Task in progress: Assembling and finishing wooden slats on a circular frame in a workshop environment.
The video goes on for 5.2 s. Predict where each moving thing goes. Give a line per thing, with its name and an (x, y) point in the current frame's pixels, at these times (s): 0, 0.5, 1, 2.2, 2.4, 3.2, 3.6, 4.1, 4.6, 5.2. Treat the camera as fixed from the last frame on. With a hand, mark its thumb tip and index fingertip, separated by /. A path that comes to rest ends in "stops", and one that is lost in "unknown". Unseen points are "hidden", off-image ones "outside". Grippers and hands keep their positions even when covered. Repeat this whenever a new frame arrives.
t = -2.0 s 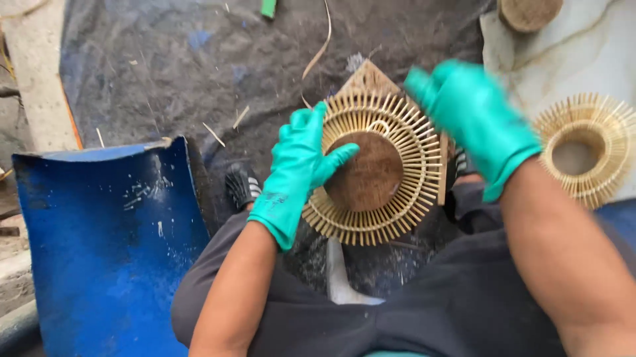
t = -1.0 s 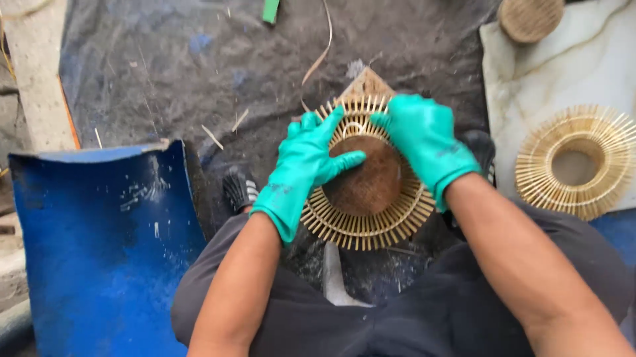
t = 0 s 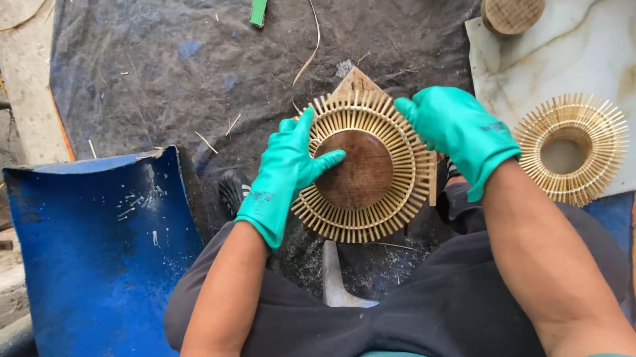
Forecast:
bamboo slat frame with dark wooden core: (354, 169) (352, 165) (351, 161) (355, 165) (352, 165) (356, 159) (351, 152) (342, 157) (350, 150) (350, 145)
flat bamboo stick: (433, 175) (433, 175) (433, 175) (433, 175) (433, 175) (433, 175) (433, 175) (433, 175) (460, 159) (438, 123)
long dark metal knife: hidden hidden hidden hidden hidden (413, 141) (413, 141) (413, 141) (413, 141) (416, 113)
left hand: (338, 158)/(308, 111) (306, 134)/(292, 117) (341, 157)/(319, 102) (341, 160)/(310, 112) (320, 153)/(301, 120) (341, 164)/(300, 113) (335, 156)/(288, 110) (271, 167)/(241, 136) (353, 181)/(350, 130) (357, 174)/(345, 123)
right hand: (396, 100)/(419, 114) (424, 69)/(448, 85) (353, 100)/(379, 98) (364, 98)/(389, 101) (378, 75)/(405, 87) (402, 88)/(426, 110) (399, 135)/(423, 147) (424, 133)/(447, 129) (430, 135)/(445, 128) (430, 141)/(427, 156)

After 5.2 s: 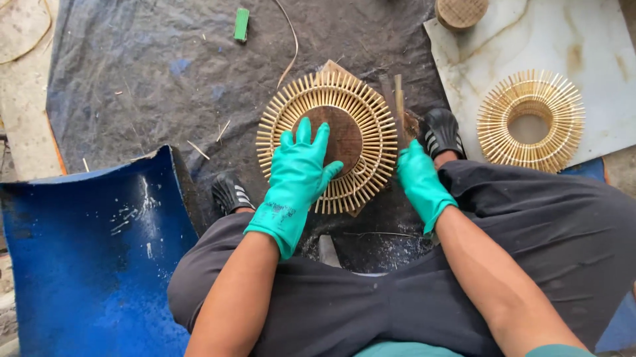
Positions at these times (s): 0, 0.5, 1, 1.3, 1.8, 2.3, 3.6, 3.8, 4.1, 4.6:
bamboo slat frame with dark wooden core: (327, 141) (325, 148) (326, 160) (326, 160) (326, 160) (325, 141) (330, 131) (331, 134) (334, 129) (337, 131)
flat bamboo stick: (400, 117) (407, 125) (358, 193) hidden hidden (451, 143) (445, 133) (454, 127) stops
long dark metal knife: (391, 124) (411, 138) (439, 129) (405, 165) (456, 156) (458, 95) (441, 102) (452, 100) stops
left hand: (337, 169)/(322, 126) (335, 169)/(324, 125) (349, 134)/(325, 109) (347, 123)/(358, 121) (347, 167)/(358, 152) (345, 167)/(318, 115) (346, 166)/(329, 111) (342, 173)/(337, 118) (350, 166)/(334, 111) (351, 168)/(331, 113)
right hand: (407, 147)/(406, 161) (401, 159)/(409, 162) (430, 153)/(422, 155) (402, 201)/(387, 208) (409, 166)/(396, 142) (434, 127)/(438, 129) (425, 132)/(433, 135) (430, 130)/(435, 133) stops

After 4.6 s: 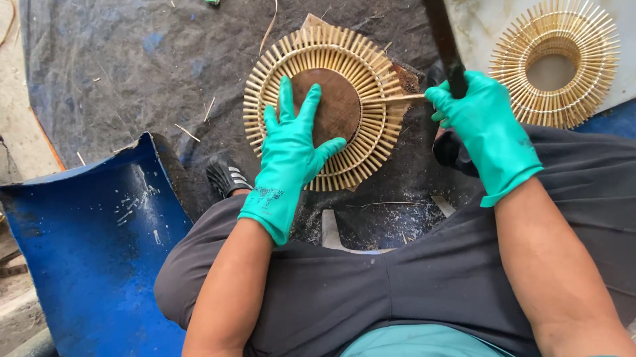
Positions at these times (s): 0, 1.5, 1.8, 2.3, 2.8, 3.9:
flat bamboo stick: (402, 98) (396, 102) (398, 108) (402, 106) (403, 101) (376, 170)
long dark metal knife: (450, 58) (453, 78) (444, 67) (450, 68) (452, 68) (501, 165)
left hand: (342, 148)/(313, 88) (335, 155)/(327, 98) (335, 156)/(328, 99) (326, 165)/(330, 111) (341, 153)/(318, 91) (333, 152)/(329, 95)
right hand: (430, 91)/(438, 95) (419, 102)/(433, 105) (418, 108)/(436, 114) (422, 106)/(439, 110) (425, 99)/(434, 102) (414, 147)/(408, 136)

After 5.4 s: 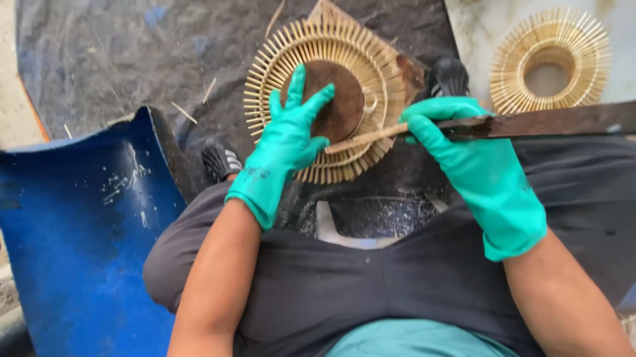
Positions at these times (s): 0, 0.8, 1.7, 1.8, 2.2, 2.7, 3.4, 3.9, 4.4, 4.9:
flat bamboo stick: (376, 136) (400, 97) (393, 90) (409, 85) (403, 89) (396, 191) (407, 204) (415, 98) (397, 100) (392, 192)
long dark metal knife: (512, 125) (464, 72) (506, 67) (491, 59) (469, 59) (429, 203) (438, 207) (513, 63) (459, 66) (413, 218)
left hand: (326, 145)/(331, 85) (336, 141)/(323, 76) (321, 144)/(332, 90) (336, 135)/(321, 77) (337, 136)/(325, 75) (336, 135)/(318, 74) (332, 139)/(323, 77) (330, 141)/(330, 84) (332, 142)/(329, 85) (341, 132)/(319, 76)
right hand: (414, 124)/(413, 115) (425, 94)/(432, 98) (431, 84)/(429, 86) (446, 79)/(448, 80) (431, 81)/(440, 84) (411, 176)/(394, 165) (418, 179)/(395, 171) (453, 94)/(449, 98) (423, 93)/(438, 91) (398, 178)/(377, 187)

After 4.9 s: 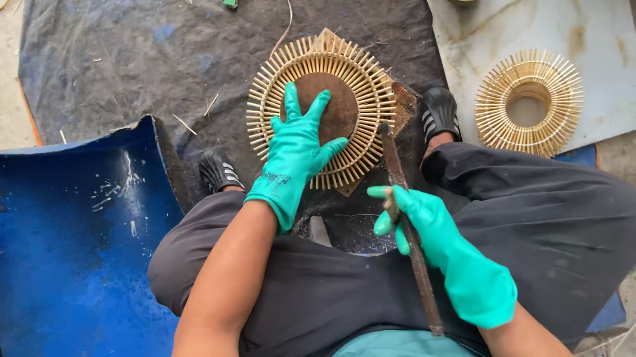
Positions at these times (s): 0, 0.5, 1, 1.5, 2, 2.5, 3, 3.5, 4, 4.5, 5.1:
bamboo slat frame with dark wooden core: (320, 113) (316, 116) (323, 112) (327, 110) (331, 111) (332, 112) (333, 113) (335, 120) (334, 123) (330, 119) (328, 117)
flat bamboo stick: (391, 203) (413, 209) (417, 103) (400, 111) (401, 108) (412, 99) (421, 120) (394, 157) (415, 113) (400, 119) (398, 119)
long dark metal knife: (410, 228) (425, 231) (480, 76) (449, 85) (452, 83) (462, 82) (513, 112) (516, 155) (481, 98) (455, 96) (450, 98)
left hand: (343, 147)/(324, 95) (338, 150)/(323, 95) (343, 146)/(312, 94) (342, 149)/(323, 90) (348, 151)/(326, 95) (338, 160)/(335, 102) (345, 156)/(336, 98) (339, 162)/(342, 107) (345, 158)/(330, 106) (332, 161)/(333, 107) (341, 160)/(330, 105)
right hand: (397, 190)/(377, 199) (415, 197)/(383, 204) (434, 97)/(452, 98) (420, 105)/(436, 104) (424, 101)/(437, 100) (433, 97)/(448, 97) (446, 109)/(453, 106) (430, 142)/(432, 134) (439, 111)/(448, 116) (421, 115)/(437, 118) (416, 114)/(432, 116)

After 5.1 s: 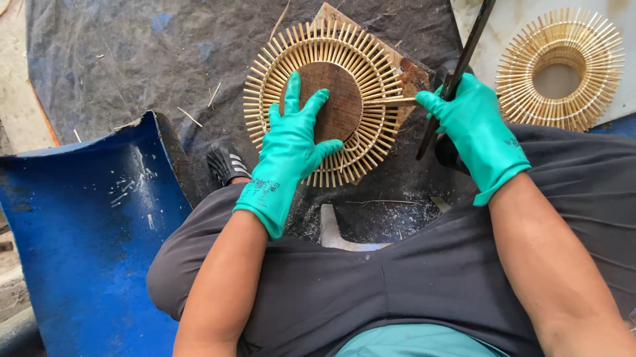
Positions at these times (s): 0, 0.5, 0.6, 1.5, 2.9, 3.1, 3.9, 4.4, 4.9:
bamboo slat frame with dark wooden core: (322, 103) (324, 100) (323, 100) (322, 98) (324, 99) (323, 103) (318, 102) (335, 115) (333, 112)
flat bamboo stick: (399, 101) (403, 95) (401, 96) (374, 135) (405, 95) (407, 117) (416, 177) (440, 65) (406, 78)
long dark metal knife: (457, 74) (457, 72) (456, 73) (518, 116) (468, 68) (462, 120) (438, 210) (451, 123) (427, 129)
left hand: (338, 149)/(324, 90) (342, 145)/(323, 84) (341, 145)/(324, 83) (336, 140)/(330, 80) (332, 151)/(333, 93) (330, 153)/(332, 96) (332, 151)/(331, 93) (270, 134)/(247, 122) (261, 129)/(267, 133)
right hand: (419, 95)/(437, 95) (425, 87)/(443, 89) (420, 89)/(438, 92) (415, 124)/(420, 115) (429, 87)/(441, 88) (442, 101)/(444, 90) (418, 160)/(395, 161) (453, 84)/(433, 94) (423, 98)/(413, 103)

